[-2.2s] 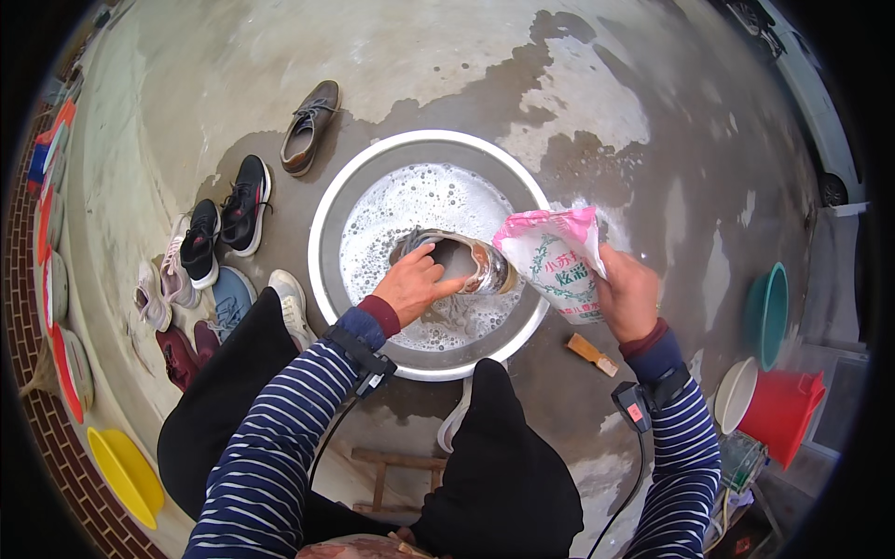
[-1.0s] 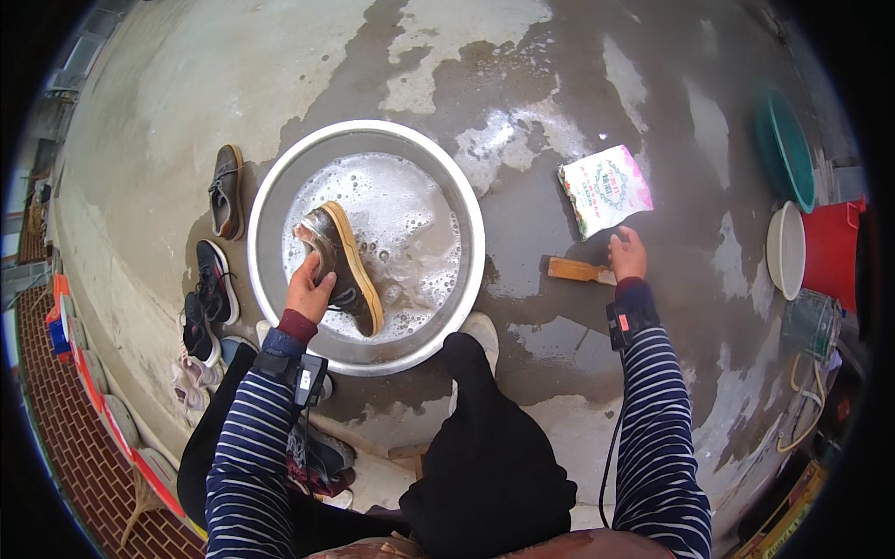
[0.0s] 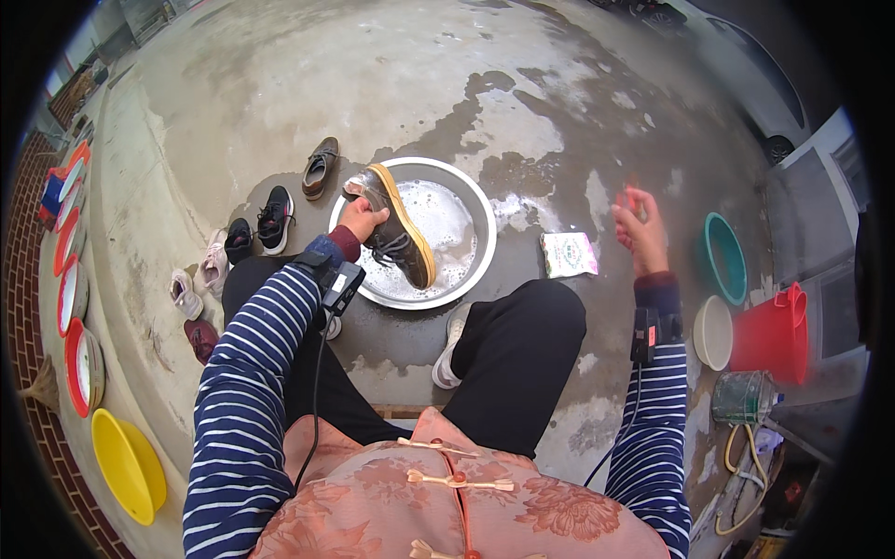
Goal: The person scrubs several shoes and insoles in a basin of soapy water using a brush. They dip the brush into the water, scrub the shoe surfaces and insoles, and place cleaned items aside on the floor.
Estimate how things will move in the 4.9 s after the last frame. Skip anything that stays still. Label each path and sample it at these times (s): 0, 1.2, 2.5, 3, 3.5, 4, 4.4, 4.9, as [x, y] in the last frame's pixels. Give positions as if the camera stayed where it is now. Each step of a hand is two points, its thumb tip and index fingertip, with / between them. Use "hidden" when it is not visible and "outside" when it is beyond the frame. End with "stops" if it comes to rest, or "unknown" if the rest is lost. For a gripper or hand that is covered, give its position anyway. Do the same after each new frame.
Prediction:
brown sneaker with tan sole: [393, 228] [418, 255] [412, 240] [414, 248] [408, 243] [409, 266] [397, 275] [388, 284]
wooden scrub brush: [632, 207] [419, 216] [412, 203] [426, 188] [440, 215] [427, 234] [425, 263] [407, 274]
left hand: [387, 212]/[386, 208] [421, 239]/[427, 211] [421, 227]/[426, 203] [425, 234]/[436, 210] [409, 229]/[417, 221] [415, 252]/[425, 252] [396, 283]/[409, 275] [386, 311]/[394, 303]
right hand: [616, 209]/[626, 194] [418, 240]/[430, 202] [419, 230]/[425, 198] [436, 213]/[446, 183] [442, 227]/[455, 209] [424, 268]/[428, 229] [418, 283]/[424, 253] [407, 300]/[411, 273]

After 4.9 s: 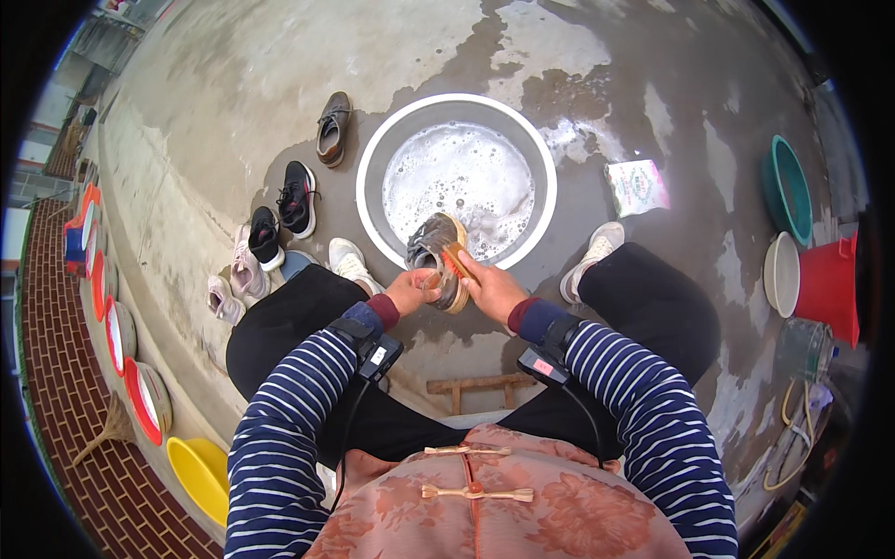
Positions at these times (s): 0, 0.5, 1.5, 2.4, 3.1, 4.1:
wooden scrub brush: [459, 264] [434, 282] [445, 260] [438, 272] [451, 244] [446, 243]
left hand: [440, 292]/[449, 280] [429, 298]/[431, 289] [433, 289]/[438, 278] [422, 289]/[428, 279] [434, 290]/[441, 281] [432, 276]/[435, 265]
right hand: [463, 282]/[463, 247] [450, 297]/[437, 265] [459, 278]/[452, 250] [452, 296]/[438, 267] [466, 257]/[459, 233] [460, 262]/[454, 233]

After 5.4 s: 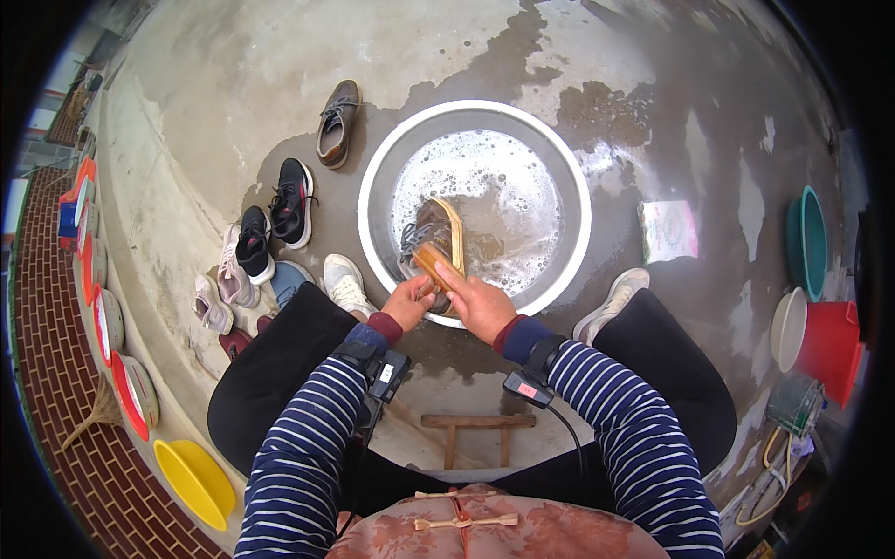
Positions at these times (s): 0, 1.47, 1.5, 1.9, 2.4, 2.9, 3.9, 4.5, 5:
brown sneaker with tan sole: [434, 245] [434, 245] [434, 247] [438, 251] [431, 240] [438, 239] [446, 222] [448, 208] [456, 222]
wooden scrub brush: [435, 267] [447, 252] [454, 245] [470, 230] [461, 262] [472, 263] [471, 180] [476, 210] [504, 238]
left hand: [434, 298]/[442, 284] [441, 297]/[449, 276] [442, 297]/[450, 277] [445, 295]/[447, 293] [444, 275]/[452, 261] [450, 253]/[462, 244] [446, 236]/[448, 210] [459, 214]/[463, 208] [450, 201]/[455, 199]
right hand: [453, 293]/[442, 262] [462, 265]/[454, 239] [465, 262]/[459, 235] [481, 252]/[478, 226] [477, 293]/[475, 261] [479, 298]/[477, 264] [475, 211]/[479, 179] [487, 248]/[489, 211] [501, 247]/[506, 235]

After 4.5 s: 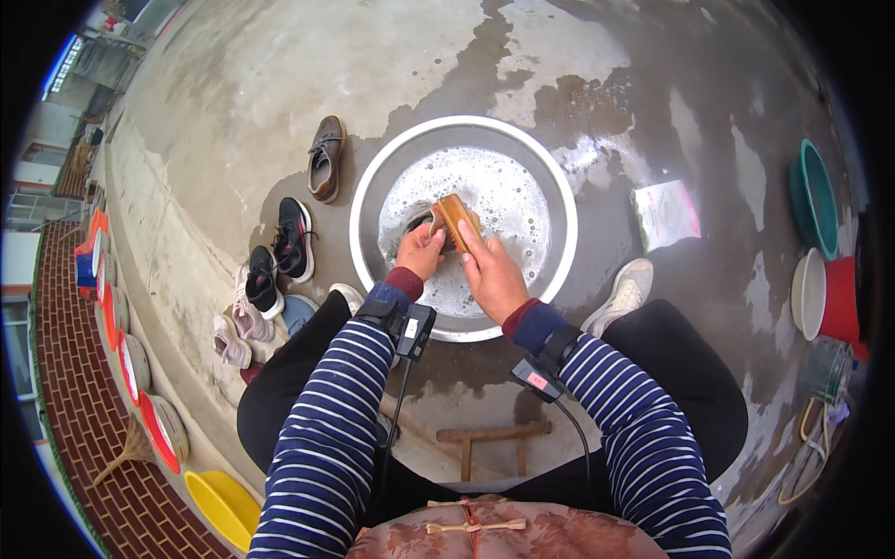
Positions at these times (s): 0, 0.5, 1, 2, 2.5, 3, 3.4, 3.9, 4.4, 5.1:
brown sneaker with tan sole: [434, 226] [442, 239] [431, 248] [421, 232] [424, 254] [444, 271] [454, 260] [413, 305] [412, 311] [405, 315]
wooden scrub brush: [454, 225] [498, 248] [441, 206] [432, 228] [501, 252] [458, 199] [481, 220] [484, 289] [478, 338] [444, 317]
left hand: [444, 232]/[448, 225] [433, 220]/[439, 217] [427, 220]/[436, 214] [430, 250]/[426, 238] [410, 232]/[410, 221] [439, 246]/[443, 227] [434, 289]/[450, 271] [466, 334]/[471, 301] [474, 346]/[457, 314] [455, 347]/[439, 328]
right hand: [471, 261]/[467, 224] [495, 257]/[499, 245] [456, 239]/[453, 202] [444, 263]/[443, 225] [495, 257]/[508, 241] [464, 234]/[467, 199] [483, 239]/[488, 212] [486, 314]/[489, 282] [498, 365]/[489, 335] [461, 340]/[452, 310]

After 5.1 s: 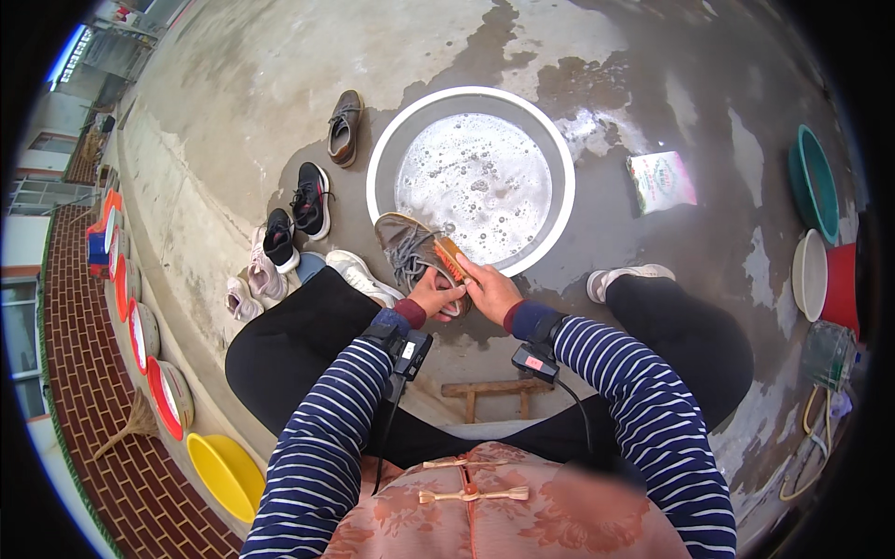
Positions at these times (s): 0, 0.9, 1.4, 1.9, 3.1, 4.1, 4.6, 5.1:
brown sneaker with tan sole: [415, 260] [423, 252] [456, 216] [424, 240] [427, 208] [398, 225] [392, 236] [382, 237]
wooden scrub brush: [452, 259] [480, 272] [521, 209] [494, 196] [488, 213] [434, 224] [436, 272] [408, 223]
left hand: [461, 291]/[447, 275] [440, 299]/[450, 279] [456, 221]/[448, 216] [424, 208]/[424, 195] [423, 187]/[427, 183] [380, 249]/[395, 240] [410, 263]/[403, 249] [408, 266]/[401, 255]
right hand: [467, 281]/[459, 252] [491, 291]/[488, 264] [509, 219]/[518, 205] [488, 224]/[503, 198] [494, 221]/[502, 208] [443, 251]/[446, 228] [454, 311]/[453, 278] [421, 250]/[419, 222]

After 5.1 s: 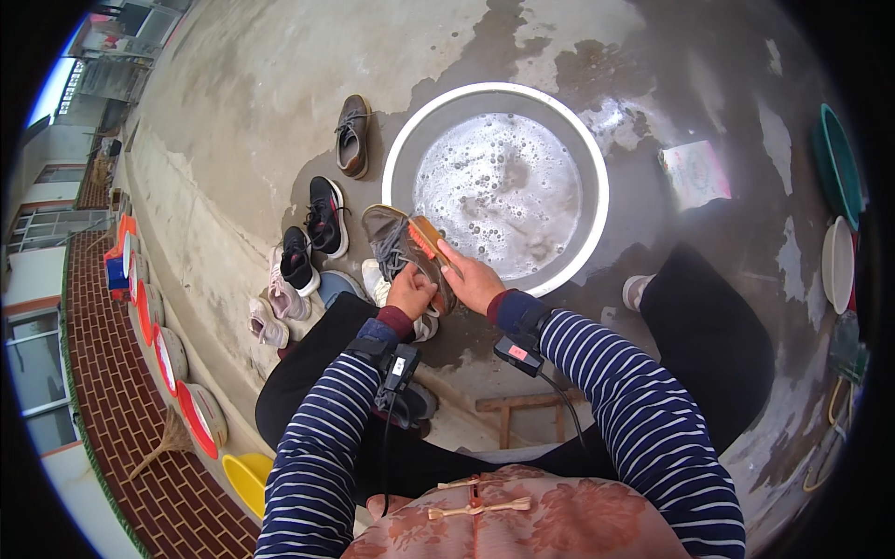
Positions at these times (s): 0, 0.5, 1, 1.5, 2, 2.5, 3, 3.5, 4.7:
brown sneaker with tan sole: [404, 256] [418, 248] [423, 248] [429, 244] [457, 258] [471, 296] [483, 284] [461, 269] [451, 215]
wooden scrub brush: [431, 242] [472, 239] [453, 232] [464, 259] [520, 247] [505, 227] [513, 225] [530, 217] [497, 194]
left hand: [434, 285]/[426, 273] [432, 284]/[430, 269] [431, 287]/[426, 258] [439, 286]/[436, 264] [445, 252]/[450, 235] [445, 251]/[461, 241] [471, 285]/[469, 260] [450, 243]/[452, 228] [429, 249]/[451, 233]
right hand: [446, 271]/[443, 240] [485, 275]/[487, 241] [460, 267]/[465, 239] [466, 289]/[476, 260] [502, 282]/[521, 270] [486, 302]/[503, 244] [496, 236]/[500, 248] [525, 236]/[534, 218] [503, 223]/[507, 196]

